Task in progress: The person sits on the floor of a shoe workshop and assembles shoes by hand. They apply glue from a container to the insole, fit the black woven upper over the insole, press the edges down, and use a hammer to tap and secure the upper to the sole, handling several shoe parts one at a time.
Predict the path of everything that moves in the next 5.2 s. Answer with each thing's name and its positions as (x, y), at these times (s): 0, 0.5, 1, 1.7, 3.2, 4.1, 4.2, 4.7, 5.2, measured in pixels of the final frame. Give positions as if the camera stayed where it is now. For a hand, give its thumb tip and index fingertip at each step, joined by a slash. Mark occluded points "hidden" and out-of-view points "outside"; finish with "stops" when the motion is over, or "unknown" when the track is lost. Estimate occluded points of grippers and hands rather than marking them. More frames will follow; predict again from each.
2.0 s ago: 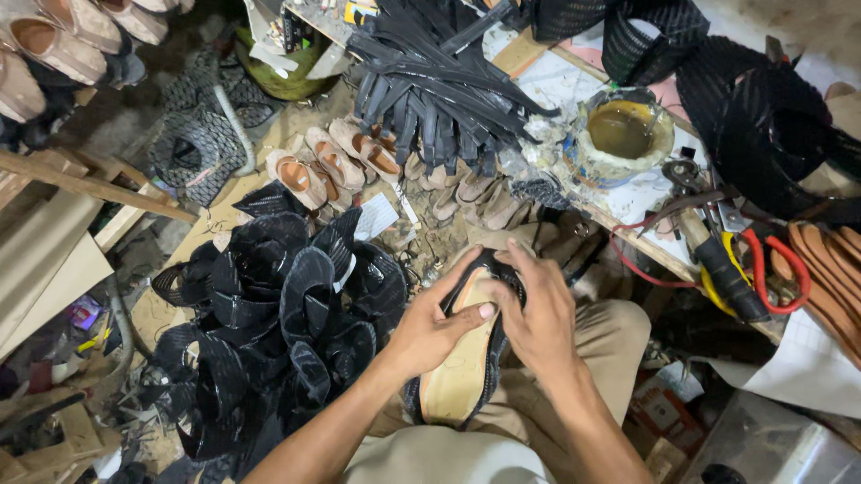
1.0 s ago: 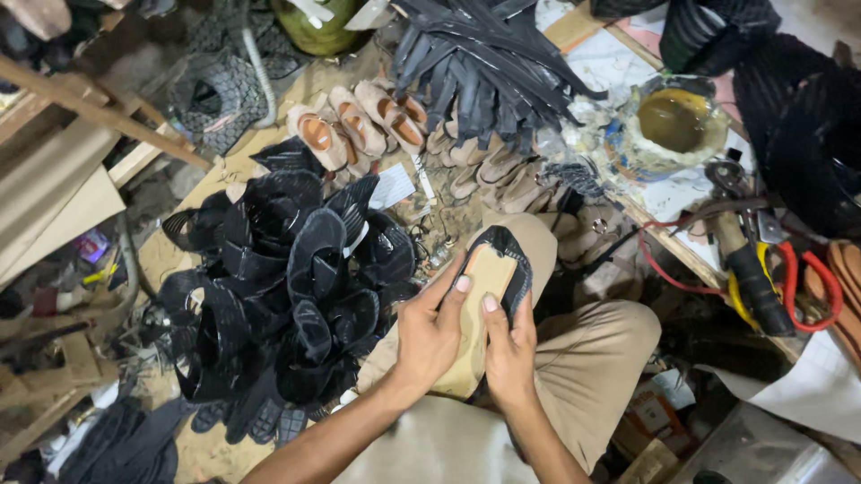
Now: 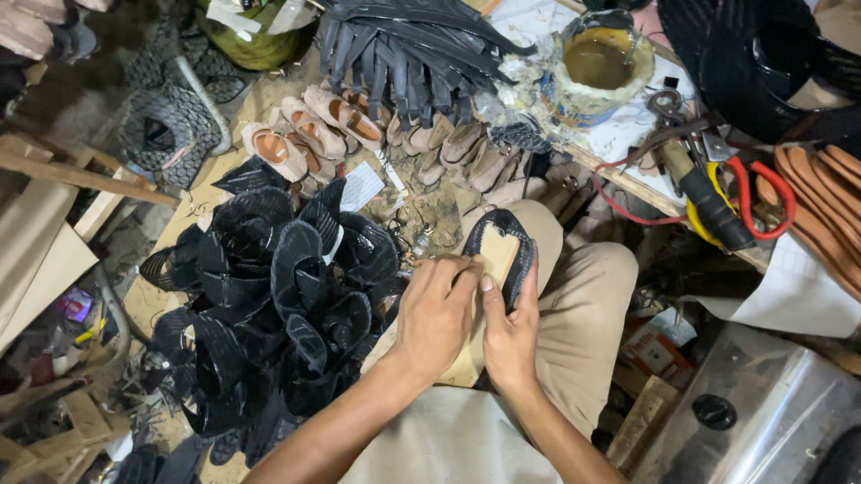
black woven shoe on a last: (484, 289) (475, 284) (449, 287) (466, 248) (522, 233) (525, 220) (525, 213) (524, 262) (489, 245)
left hand: (468, 290)/(478, 261) (458, 298)/(449, 241) (461, 243)/(460, 189) (468, 192)/(455, 143) (492, 183)/(501, 164) (470, 158)/(541, 152) (476, 167)/(544, 156) (517, 196)/(513, 169) (439, 217)/(446, 158)
right hand: (485, 280)/(519, 240) (475, 281)/(520, 236) (461, 260)/(502, 216) (495, 227)/(496, 217) (553, 238)/(541, 218) (516, 264)/(554, 240) (516, 267)/(555, 248) (567, 242)/(552, 216) (508, 204)/(486, 216)

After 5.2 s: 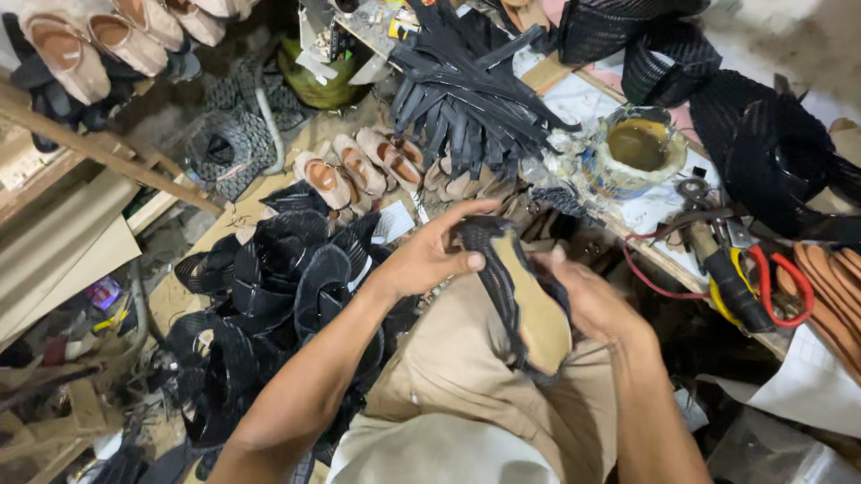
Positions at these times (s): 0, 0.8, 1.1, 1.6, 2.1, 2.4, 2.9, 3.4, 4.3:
black woven shoe on a last: (519, 296) (478, 260) (482, 255) (490, 274) (493, 285) (475, 318) (462, 328) stops
left hand: (481, 263)/(493, 212) (458, 245)/(461, 225) (458, 244)/(461, 216) (457, 242)/(460, 214) (481, 249)/(474, 202) (503, 214)/(526, 221) (510, 228)/(519, 254) (499, 227)/(509, 251) (495, 229)/(500, 252)
right hand: (541, 261)/(516, 270) (471, 292)/(493, 243) (473, 285)/(497, 241) (479, 280)/(493, 247) (488, 271)/(503, 245) (491, 298)/(517, 272) (531, 269)/(521, 258) (517, 271)/(514, 260) (506, 278)/(507, 258)

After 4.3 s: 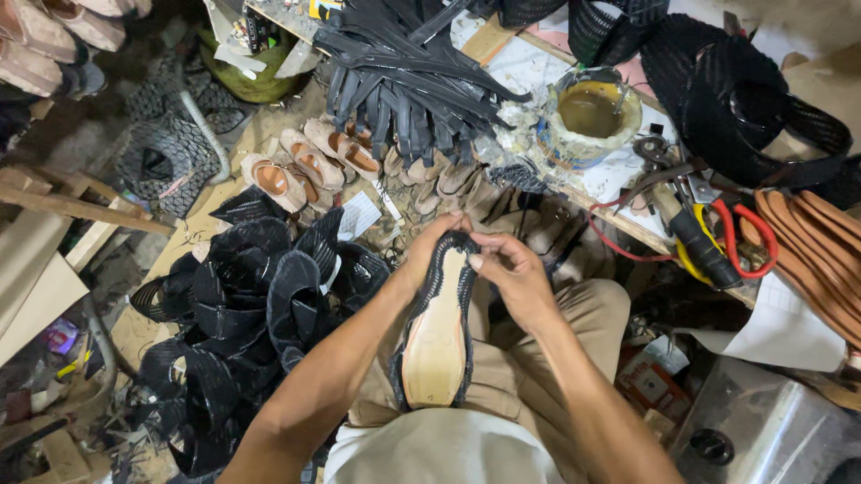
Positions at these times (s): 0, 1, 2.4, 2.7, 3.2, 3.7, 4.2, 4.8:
black woven shoe on a last: (437, 323) (528, 290) (533, 288) (553, 284) (544, 296) (558, 290) (564, 273) (456, 238)
hammer with black grip: (683, 226) (683, 226) (573, 309) (571, 342) (616, 295) (560, 340) (698, 281) (671, 204)
left hand: (456, 212)/(464, 235) (508, 305)/(510, 252) (514, 311)/(510, 255) (514, 299)/(508, 246) (508, 302)/(503, 253) (511, 301)/(524, 245) (526, 307)/(545, 250) (431, 212)/(485, 226)
right hand: (474, 262)/(472, 241) (545, 298)/(553, 253) (560, 310)/(565, 277) (558, 326)/(564, 297) (623, 311)/(616, 280) (560, 353)/(568, 322) (674, 307)/(705, 279) (551, 285)/(569, 235)

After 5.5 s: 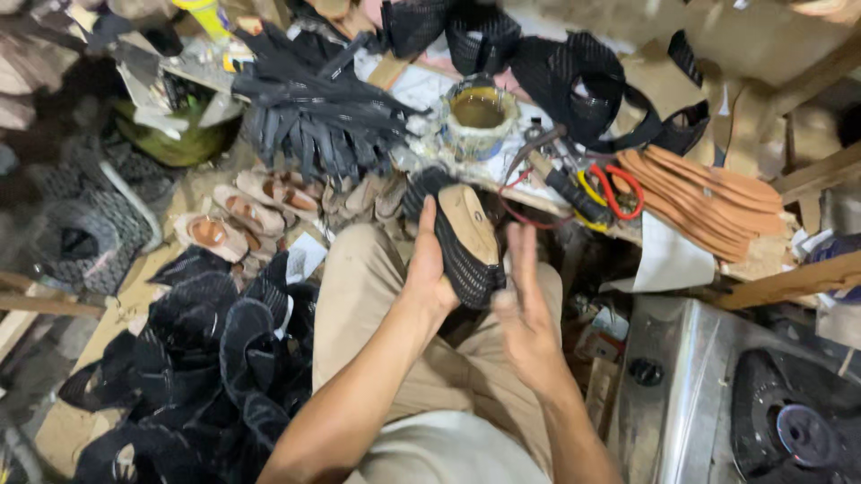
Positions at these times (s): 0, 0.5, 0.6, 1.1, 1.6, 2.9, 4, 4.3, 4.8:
black woven shoe on a last: (460, 239) (455, 253) (452, 253) (602, 299) outside (425, 330) (423, 332) (431, 329) (426, 337)
left hand: (428, 198)/(473, 202) (425, 207)/(464, 211) (423, 206)/(464, 211) (555, 256)/(598, 271) (618, 333)/(629, 332) (391, 284)/(394, 289) (386, 285)/(387, 293) (393, 283)/(395, 292) (391, 284)/(399, 297)
right hand: (495, 287)/(522, 232) (496, 259)/(490, 246) (501, 266)/(498, 247) (561, 357)/(629, 337) outside (458, 290)/(460, 287) (459, 299)/(458, 296) (469, 295)/(467, 295) (458, 302)/(452, 298)

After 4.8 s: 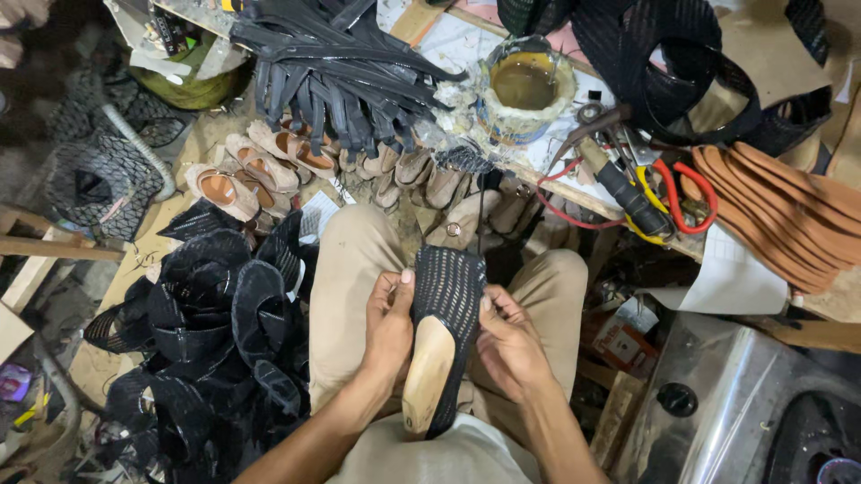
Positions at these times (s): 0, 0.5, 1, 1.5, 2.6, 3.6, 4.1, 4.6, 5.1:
black woven shoe on a last: (441, 336) (443, 344) (452, 328) (475, 336) (481, 334) (481, 270) (477, 257) (485, 257) (479, 277)
hammer with black grip: (612, 177) (612, 177) (612, 177) (612, 177) (612, 177) (613, 306) (577, 304) (562, 353) (569, 328)
left hand: (407, 274)/(415, 288) (423, 279)/(425, 294) (420, 270)/(419, 284) (460, 286)/(456, 291) (503, 283)/(524, 295) (524, 312)/(518, 231) (522, 296)/(519, 226) (511, 272)/(526, 238) (506, 292)/(519, 240)
right hand: (480, 302)/(473, 296) (475, 322)/(457, 291) (498, 298)/(499, 275) (507, 300)/(509, 267) (549, 307)/(608, 239) (591, 317)/(604, 285) (576, 312)/(588, 276) (544, 360)/(562, 328) (568, 321)/(583, 288)

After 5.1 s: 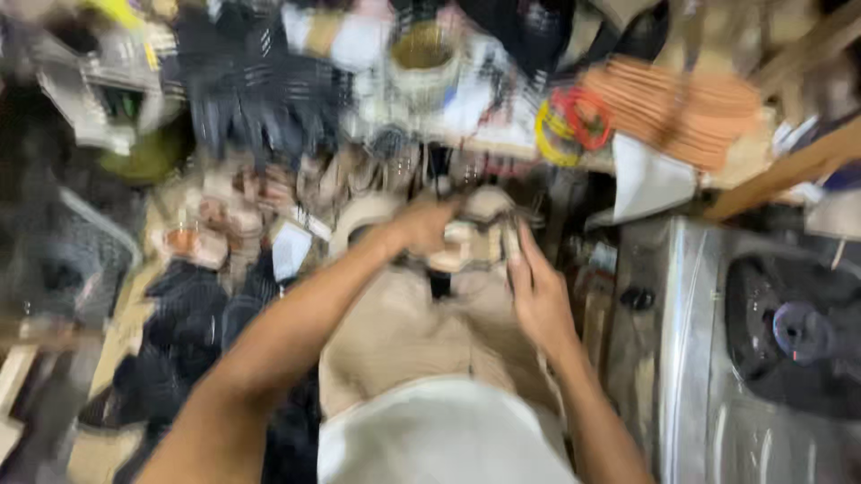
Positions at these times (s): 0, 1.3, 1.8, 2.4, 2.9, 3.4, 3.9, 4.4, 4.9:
black woven shoe on a last: (437, 245) (337, 229) (343, 213) (394, 202) (428, 205) (393, 207) (412, 207) (406, 207) (431, 211)
hammer with black grip: (513, 249) (494, 114) stops
dark metal pincers: (497, 83) (497, 83) (497, 83) (497, 83) (497, 83) (497, 83) (497, 83) (553, 72) (441, 238)
red-handled scissors: (583, 116) (583, 116) (583, 116) (583, 116) (583, 116) (583, 116) (583, 116) (562, 111) (564, 107)
left hand: (464, 250)/(465, 204) (332, 239)/(307, 211) (352, 264)/(300, 221) (390, 251)/(357, 211) (411, 258)/(386, 205) (376, 251)/(351, 209) (385, 245)/(373, 208) (380, 245)/(369, 208) (399, 256)/(391, 211)
right hand: (517, 251)/(524, 222) (373, 247)/(360, 222) (527, 100)/(527, 91) (494, 132)/(495, 124) (410, 243)/(411, 242) (437, 207)/(419, 189) (518, 109)/(527, 94) (552, 85)/(550, 86) (469, 253)/(448, 223)

